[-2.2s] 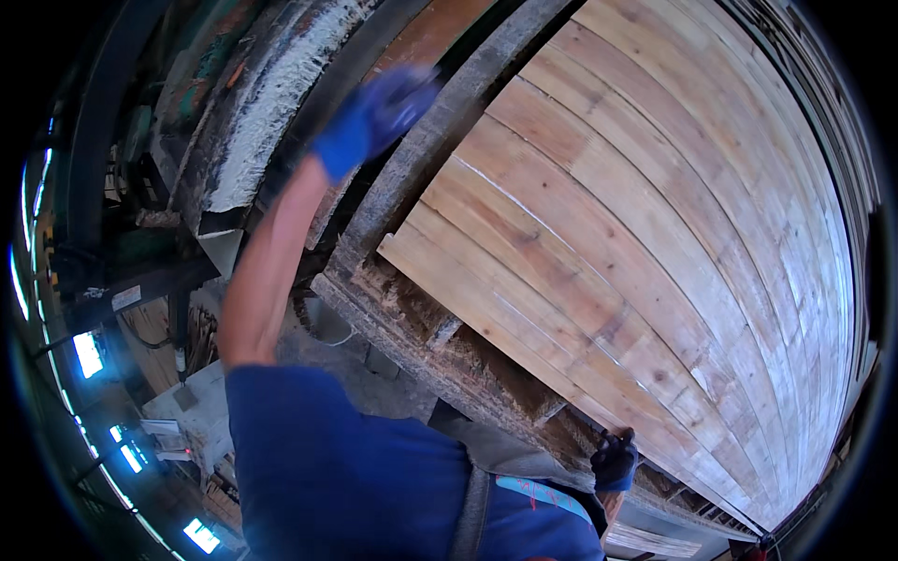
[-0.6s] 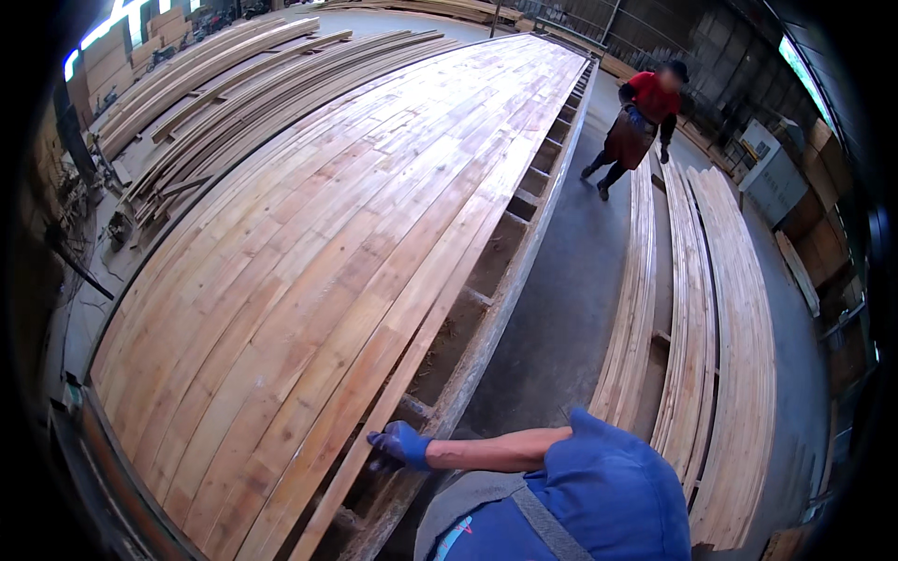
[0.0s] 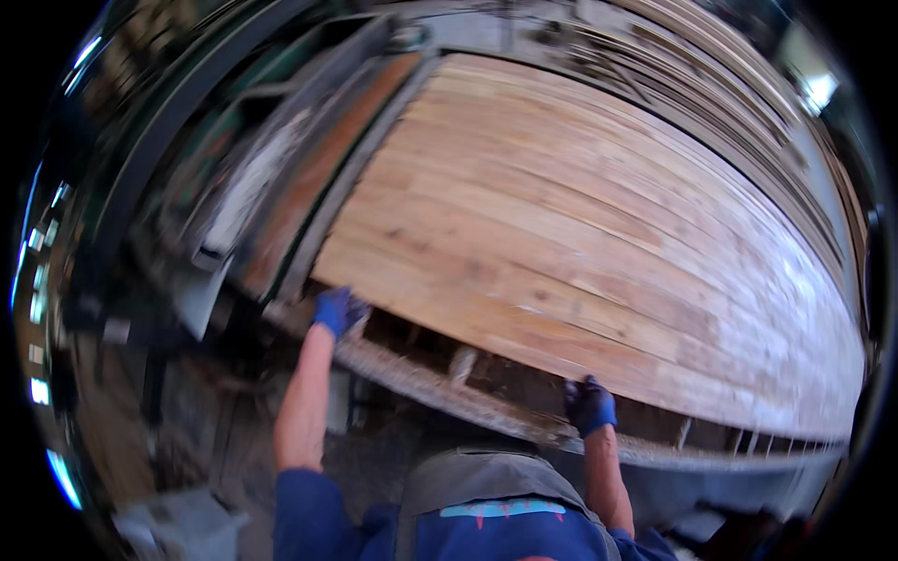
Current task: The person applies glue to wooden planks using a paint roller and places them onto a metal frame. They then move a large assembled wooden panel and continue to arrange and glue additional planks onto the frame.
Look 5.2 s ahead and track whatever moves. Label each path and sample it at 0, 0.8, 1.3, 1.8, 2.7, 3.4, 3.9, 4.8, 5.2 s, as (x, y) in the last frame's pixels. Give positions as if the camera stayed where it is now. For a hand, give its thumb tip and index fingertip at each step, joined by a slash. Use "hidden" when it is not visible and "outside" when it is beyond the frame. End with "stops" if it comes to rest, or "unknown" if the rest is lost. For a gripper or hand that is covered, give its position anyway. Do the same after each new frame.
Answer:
layer of loose glued wooden planks: (617, 245) (617, 245) (617, 245) (617, 245) (571, 199) (613, 216) (609, 219) (555, 182) (516, 130)
short off-white spacer block: hidden (247, 288) (254, 268) (266, 268) (255, 263) stops
left hand: (348, 285)/(351, 287) (377, 511)/(380, 504) (389, 528)/(398, 525) (264, 443)/(268, 439) (74, 262)/(65, 254) (220, 385)/(215, 369) (336, 489)/(343, 494) (387, 559)/(395, 559) outside
right hand: (590, 375)/(584, 375) (277, 280)/(265, 264) (246, 261)/(243, 253) (307, 307)/(308, 299) (472, 310)/(486, 305) (367, 269)/(372, 261) (590, 358)/(598, 354) (486, 312)/(503, 311) (333, 380)/(337, 372)

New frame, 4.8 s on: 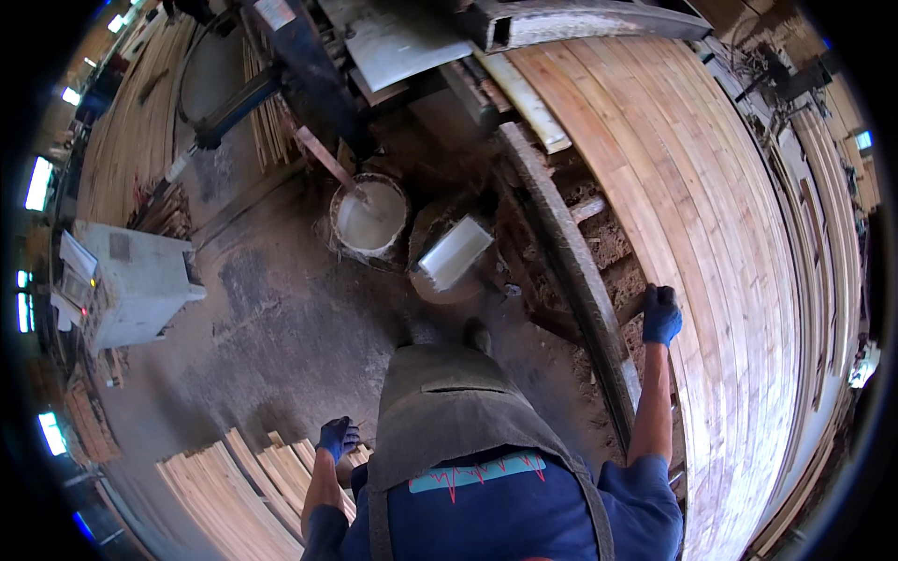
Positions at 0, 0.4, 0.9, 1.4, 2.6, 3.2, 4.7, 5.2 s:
layer of loose glued wooden planks: (709, 252) (715, 202) (715, 202) (715, 202) hidden hidden hidden hidden
left hand: (348, 418)/(353, 423) (282, 398)/(290, 398) (194, 342)/(200, 342) (186, 357)/(193, 359) (150, 135)/(152, 136) (159, 87)/(161, 87) (187, 6)/(189, 7) (198, 5)/(197, 8)
right hand: (652, 286)/(657, 295) (544, 235)/(545, 232) (198, 204)/(201, 199) (139, 195)/(142, 192) (203, 87)/(208, 88) (197, 33)/(198, 35) outside outside

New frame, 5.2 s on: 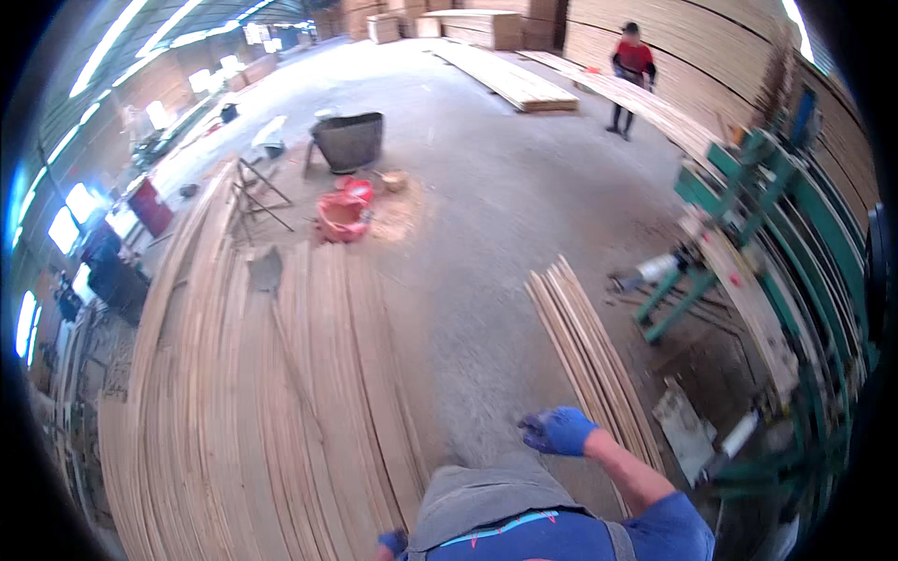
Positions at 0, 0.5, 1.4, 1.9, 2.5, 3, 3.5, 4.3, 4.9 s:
large assembled wooden panel: (652, 108) (652, 108) (652, 108) (652, 108) (598, 81) (629, 107) (636, 106) (595, 111) (593, 86)
left hand: (407, 529)/(402, 530) (399, 323)/(397, 328) (471, 140)/(472, 144) (500, 125)/(504, 130) (596, 102)/(600, 109) (569, 89)/(573, 94) (571, 91)/(575, 97) (570, 100)/(573, 104) (580, 88)/(580, 92)
right hand: (529, 439)/(528, 427) (505, 222)/(505, 225) (558, 206)/(557, 212) (603, 139)/(603, 148) (648, 130)/(647, 138) (643, 132)/(644, 137) (631, 127)/(630, 130) (619, 124)/(617, 128) (613, 140)/(610, 142)

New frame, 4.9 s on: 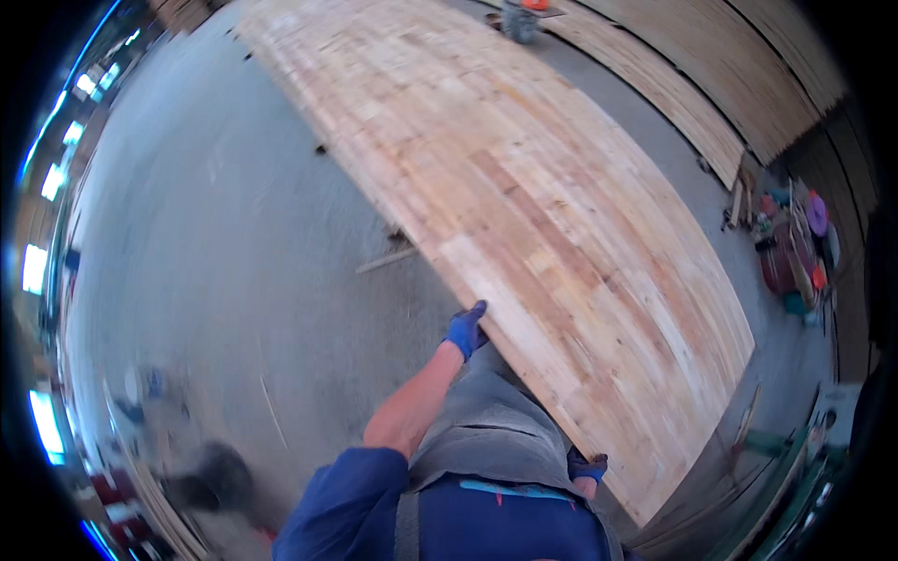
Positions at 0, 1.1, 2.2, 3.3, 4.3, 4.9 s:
large assembled wooden panel: (498, 175) (633, 466) (663, 437) (643, 447) (615, 442) (552, 412)
left hand: (478, 305)/(480, 306) outside/(442, 558) outside/(535, 558) outside outside/(536, 556) outside
right hand: (606, 451)/(597, 440) outside outside/(602, 559) outside outside outside

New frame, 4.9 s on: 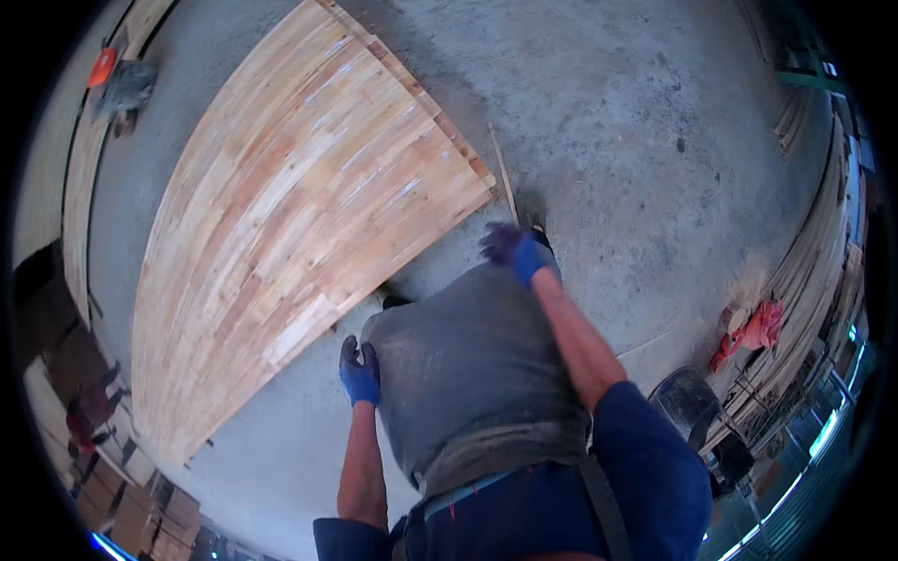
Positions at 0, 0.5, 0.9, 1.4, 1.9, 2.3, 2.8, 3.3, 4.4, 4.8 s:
large assembled wooden panel: (274, 231) (274, 231) (274, 231) (274, 231) (274, 231) (250, 297) (323, 156) stops
left hand: (367, 345)/(352, 340) (431, 401)/(442, 401) (463, 407)/(465, 399) (461, 417)/(453, 417) (346, 331)/(341, 333) (333, 302)/(331, 305) (380, 359)/(372, 357) (466, 336)/(456, 341) (748, 242)/(742, 247) (778, 201)/(777, 206)
right hand: (501, 235)/(485, 230) (651, 338)/(646, 340) (644, 344)/(640, 351) (673, 332)/(669, 331) (635, 394)/(632, 395) (604, 407)/(601, 408) (591, 438)/(587, 438) (635, 384)/(627, 379) (753, 328)/(749, 326) (776, 300)/(774, 297)

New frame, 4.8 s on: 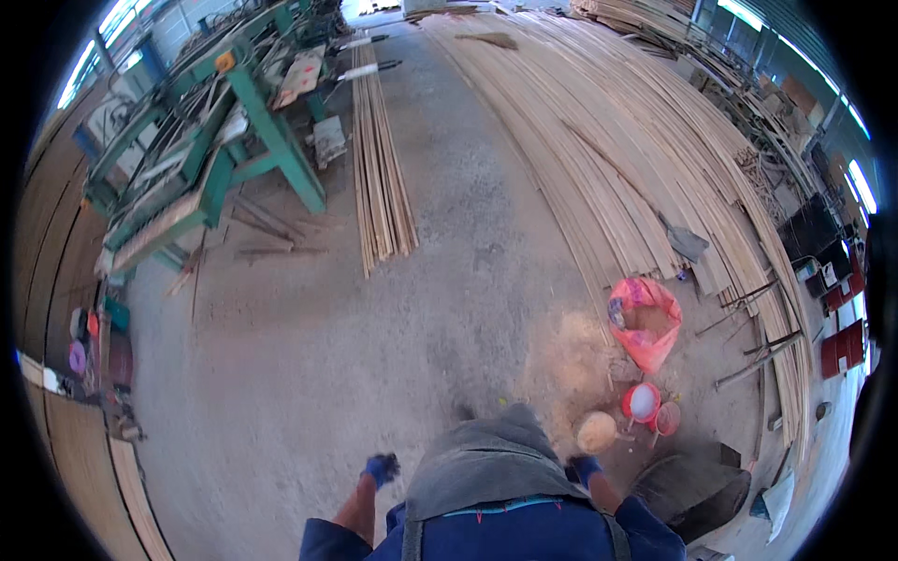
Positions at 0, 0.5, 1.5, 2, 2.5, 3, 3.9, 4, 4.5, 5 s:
left hand: (390, 451)/(396, 455) (397, 295)/(402, 305) (434, 142)/(440, 148) (407, 87)/(406, 93) (443, 81)/(444, 85) (361, 68)/(363, 69) (361, 35)/(362, 38) (355, 29)/(356, 30) (367, 25)/(369, 26) (357, 8)/(358, 9)
right hand: (566, 458)/(560, 459) (552, 275)/(549, 281) (501, 100)/(501, 106) (454, 63)/(456, 68) (425, 52)/(427, 50) (439, 37)/(438, 42) (411, 23)/(411, 26) (411, 23)/(410, 25) (400, 5)/(400, 7) (400, 12)/(401, 14)

